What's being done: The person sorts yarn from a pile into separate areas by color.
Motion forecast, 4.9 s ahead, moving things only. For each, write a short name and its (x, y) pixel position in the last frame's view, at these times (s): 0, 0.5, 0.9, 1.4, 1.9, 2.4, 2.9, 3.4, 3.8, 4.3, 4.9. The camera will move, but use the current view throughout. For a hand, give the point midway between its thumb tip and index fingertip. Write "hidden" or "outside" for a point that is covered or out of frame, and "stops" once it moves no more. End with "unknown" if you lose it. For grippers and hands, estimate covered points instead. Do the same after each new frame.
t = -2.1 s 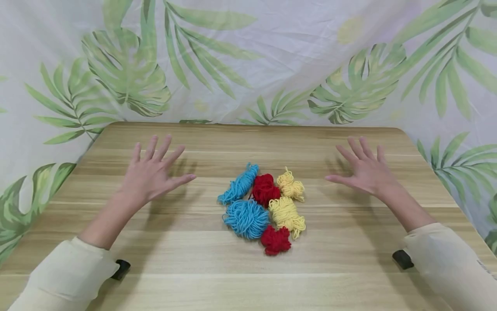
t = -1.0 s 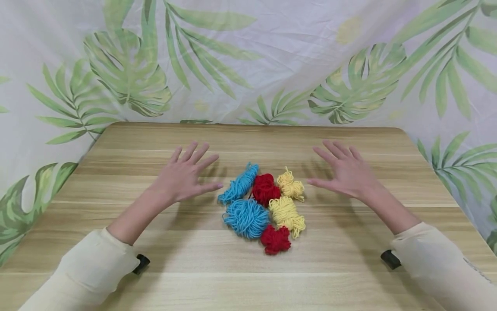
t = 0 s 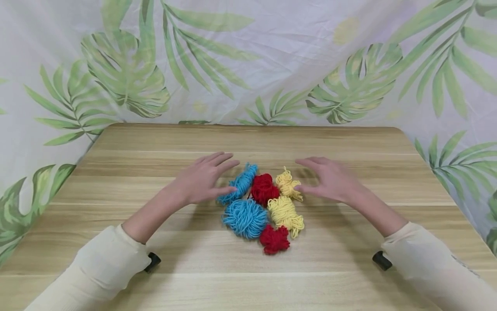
small yellow yarn bundle: (288, 185) (288, 185) (288, 185) (289, 184) (291, 186) (298, 185) (309, 177) (323, 172) (330, 172) (339, 169) (350, 169)
left hand: (229, 175) (239, 179) (244, 183) (250, 186) (254, 188) (259, 190) (266, 192) (272, 201) (277, 205) (279, 211) (281, 213)
right hand: (286, 173) (279, 178) (276, 181) (277, 185) (281, 187) (289, 185) (301, 176) (316, 172) (323, 172) (332, 169) (344, 169)

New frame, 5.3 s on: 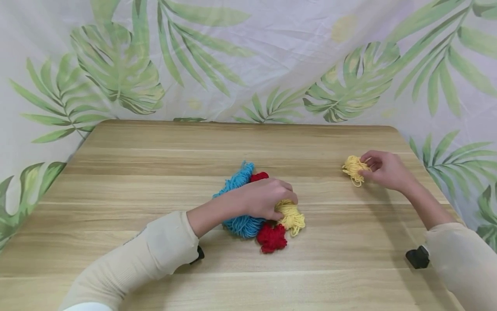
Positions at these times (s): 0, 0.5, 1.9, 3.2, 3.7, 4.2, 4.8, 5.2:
small yellow yarn bundle: (355, 168) (361, 168) (368, 169) stops
large yellow yarn bundle: (290, 217) (292, 216) (298, 212) (303, 201) (312, 194) (323, 192) (328, 189) (334, 187)
left hand: (281, 211) (283, 210) (290, 202) (295, 190) (303, 183) (313, 181) (318, 179) (323, 177)
right hand: (348, 169) (354, 167) (358, 163) (359, 169) stops

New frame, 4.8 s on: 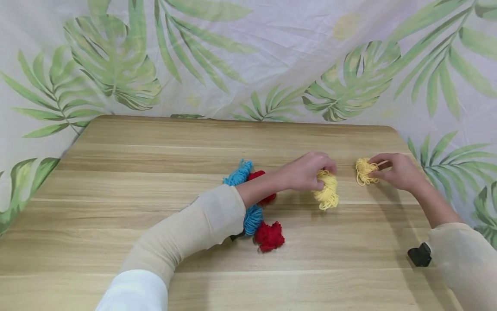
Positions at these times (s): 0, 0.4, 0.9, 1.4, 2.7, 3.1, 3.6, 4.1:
large yellow yarn bundle: (327, 189) (333, 187) (340, 185) (343, 181) (352, 181) (354, 178) stops
left hand: (317, 179) (322, 177) (329, 174) (330, 171) (339, 170) stops

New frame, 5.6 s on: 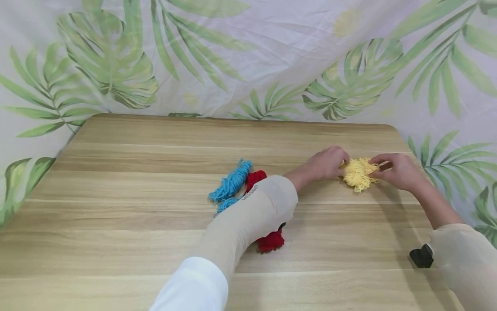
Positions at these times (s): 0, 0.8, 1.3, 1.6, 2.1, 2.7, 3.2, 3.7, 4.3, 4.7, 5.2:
larger red yarn bundle: (256, 179) (256, 179) (256, 179) (256, 179) (256, 179) (256, 179) (256, 179) (256, 179) (261, 189) stops
left hand: (334, 170) (335, 169) (325, 165) (317, 165) (305, 159) (275, 161) (253, 168) (254, 179) stops
right hand: (358, 170) (358, 170) (359, 169) (360, 169) (356, 163) (342, 160) (326, 164) (316, 168) (303, 179) (297, 183) (291, 186)

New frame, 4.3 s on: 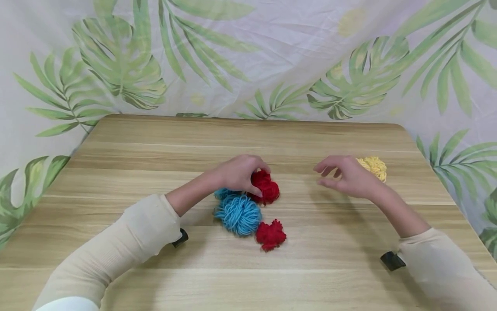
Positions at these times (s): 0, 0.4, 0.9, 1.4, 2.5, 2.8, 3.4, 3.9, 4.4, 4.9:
larger red yarn bundle: (265, 187) (265, 188) (265, 188) (265, 180) (249, 153) (243, 148) (237, 143) (235, 139) stops
left hand: (257, 184) (256, 183) (256, 181) (255, 174) (237, 149) (232, 144) (225, 139) (224, 135) stops
right hand: (307, 178) (300, 181) (295, 185) (289, 188) (279, 198) (277, 202) (274, 207) (272, 211) (270, 215) (267, 224)

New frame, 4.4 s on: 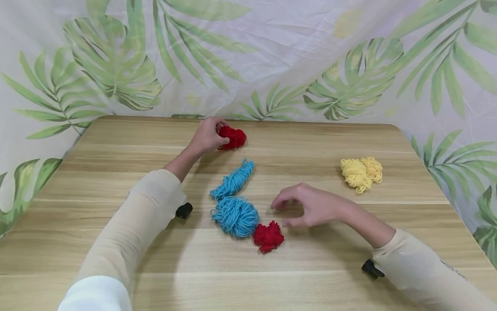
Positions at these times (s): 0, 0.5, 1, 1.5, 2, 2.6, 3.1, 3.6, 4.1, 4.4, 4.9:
smaller red yarn bundle: (269, 237) (269, 237) (268, 237) (269, 236) (271, 237) (274, 223) (277, 214) (278, 203) (279, 190) (279, 180) (275, 169)
right hand: (268, 217) (264, 226) (264, 235) (268, 233) (272, 232) (274, 219) (274, 210) (276, 199) (277, 187) (277, 178) (274, 168)

